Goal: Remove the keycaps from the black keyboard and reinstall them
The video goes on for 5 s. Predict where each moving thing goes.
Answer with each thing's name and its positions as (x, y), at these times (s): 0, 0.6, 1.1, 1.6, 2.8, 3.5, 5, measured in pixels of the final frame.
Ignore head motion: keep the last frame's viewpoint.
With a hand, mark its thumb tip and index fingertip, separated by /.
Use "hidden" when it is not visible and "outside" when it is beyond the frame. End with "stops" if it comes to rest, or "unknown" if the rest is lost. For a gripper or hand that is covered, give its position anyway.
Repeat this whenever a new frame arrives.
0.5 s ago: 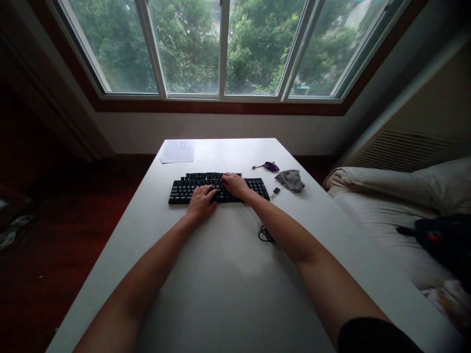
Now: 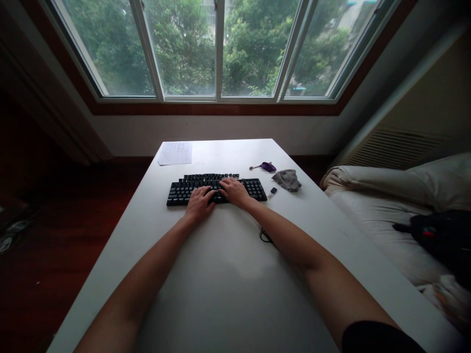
right hand: (220, 190)/(219, 184) (223, 180)/(221, 178) (220, 177)/(221, 176) (222, 175)/(222, 174) (216, 183)/(212, 181) stops

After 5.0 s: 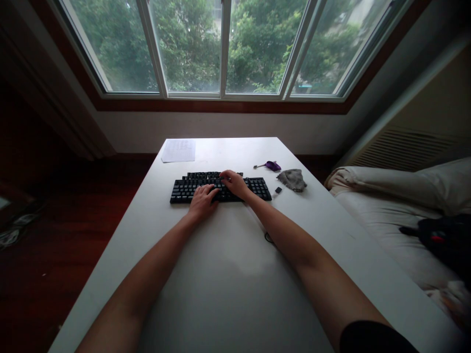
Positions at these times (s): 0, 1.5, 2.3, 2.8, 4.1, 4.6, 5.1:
right hand: (223, 181)/(220, 177) (224, 190)/(222, 189) (219, 181)/(219, 177) (219, 182)/(218, 177) (222, 182)/(221, 178) stops

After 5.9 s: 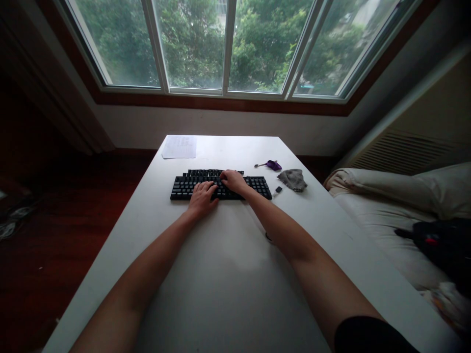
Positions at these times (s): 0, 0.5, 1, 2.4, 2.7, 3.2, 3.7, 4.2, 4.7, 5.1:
left hand: (217, 199)/(219, 187) (216, 199)/(218, 187) (218, 199)/(219, 187) (221, 200)/(225, 189) (222, 200)/(226, 189) (225, 186)/(225, 185) (224, 174)/(225, 173) (225, 175)/(226, 173) (226, 174)/(226, 173) (222, 175)/(222, 174)
right hand: (224, 181)/(221, 180) (222, 182)/(221, 181) (224, 184)/(222, 182) (227, 208)/(227, 194) (226, 214)/(225, 199) (227, 213)/(224, 200) (234, 204)/(230, 207) (237, 204)/(234, 195) stops

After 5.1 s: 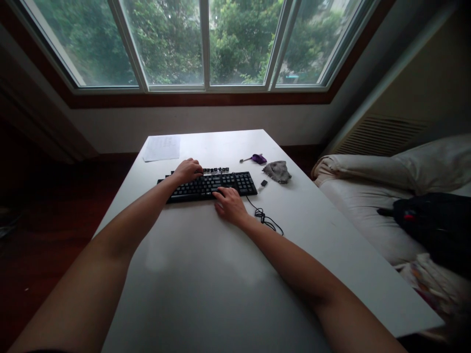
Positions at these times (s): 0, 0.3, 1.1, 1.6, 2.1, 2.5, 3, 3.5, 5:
left hand: (202, 175)/(202, 174) (201, 180)/(201, 180) (201, 180)/(201, 179) (201, 180)/(201, 180) (206, 187)/(206, 174) (207, 192)/(204, 179) (183, 200)/(184, 186) (177, 203)/(175, 187) (180, 207)/(184, 192)
right hand: (217, 204)/(213, 194) (216, 205)/(213, 194) (216, 205)/(212, 194) (216, 205)/(212, 194) (216, 205)/(212, 194) (215, 203)/(213, 194) (206, 178)/(204, 177) (199, 173)/(198, 172) (194, 182)/(193, 181)

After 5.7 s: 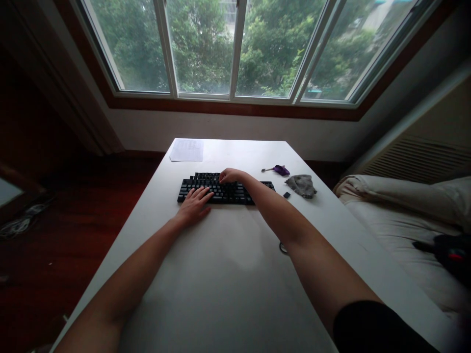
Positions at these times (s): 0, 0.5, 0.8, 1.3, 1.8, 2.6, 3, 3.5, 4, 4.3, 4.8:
black keycap: (220, 181) (218, 171) (212, 174) (222, 171) (222, 177) (217, 179) (216, 182) stops
right hand: (222, 185)/(221, 183) (218, 171)/(222, 176) (210, 172)/(218, 175) (222, 170)/(223, 172) (223, 178)/(222, 177) (217, 180)/(218, 180) (217, 182)/(217, 183) stops

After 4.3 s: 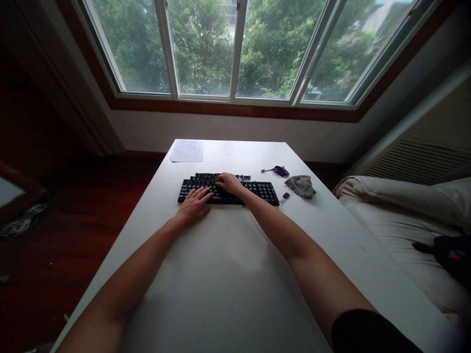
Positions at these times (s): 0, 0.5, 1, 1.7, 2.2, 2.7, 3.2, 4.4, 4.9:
left hand: (209, 208)/(214, 194) (209, 208)/(214, 194) (209, 208)/(214, 194) (189, 191)/(186, 183) (191, 192)/(188, 184) (198, 198)/(194, 185) (199, 201)/(195, 185) stops
right hand: (216, 184)/(217, 183) (216, 185)/(217, 183) (213, 190)/(214, 183) (210, 201)/(213, 185) (220, 177)/(220, 177) (216, 178)/(218, 177) (216, 181)/(217, 183) stops

